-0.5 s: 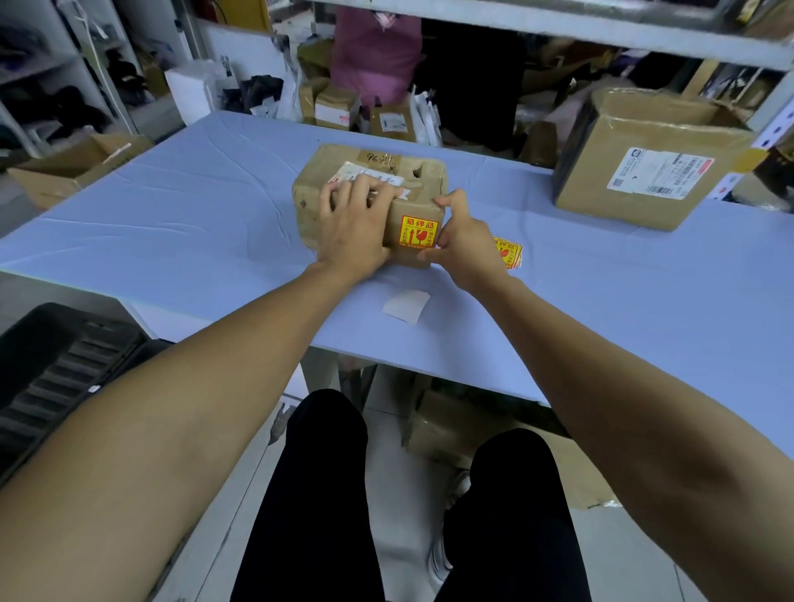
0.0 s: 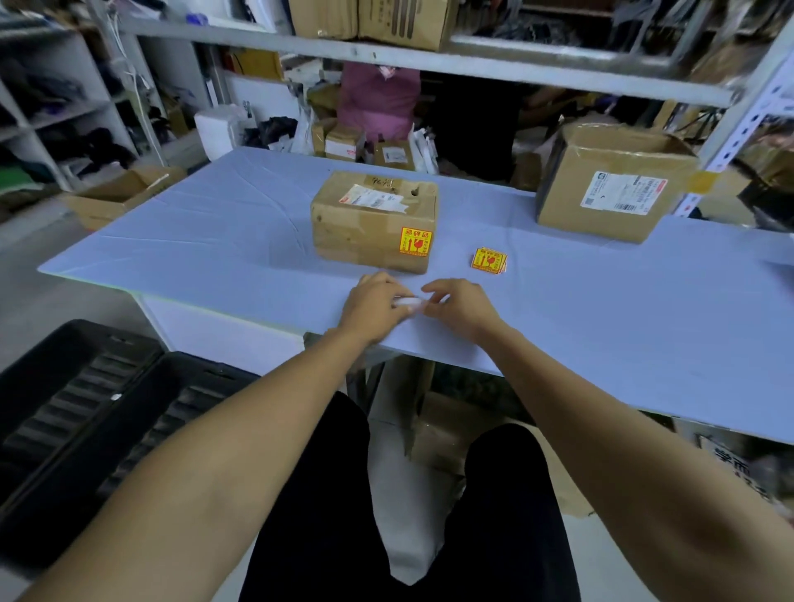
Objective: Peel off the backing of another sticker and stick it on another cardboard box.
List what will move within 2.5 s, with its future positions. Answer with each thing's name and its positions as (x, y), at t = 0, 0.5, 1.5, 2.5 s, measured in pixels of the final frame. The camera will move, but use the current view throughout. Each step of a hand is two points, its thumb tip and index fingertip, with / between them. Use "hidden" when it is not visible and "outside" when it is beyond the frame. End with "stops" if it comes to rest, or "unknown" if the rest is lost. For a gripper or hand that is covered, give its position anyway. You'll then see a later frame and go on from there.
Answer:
white sticker backing paper: (413, 303) (436, 294) (521, 272) (620, 101)
left hand: (416, 307)/(410, 294) (425, 293)/(427, 290) (521, 275)/(525, 266) (624, 94)/(622, 93)
right hand: (420, 303)/(422, 292) (440, 291)/(436, 296) (524, 275)/(524, 272) (680, 111)/(667, 122)

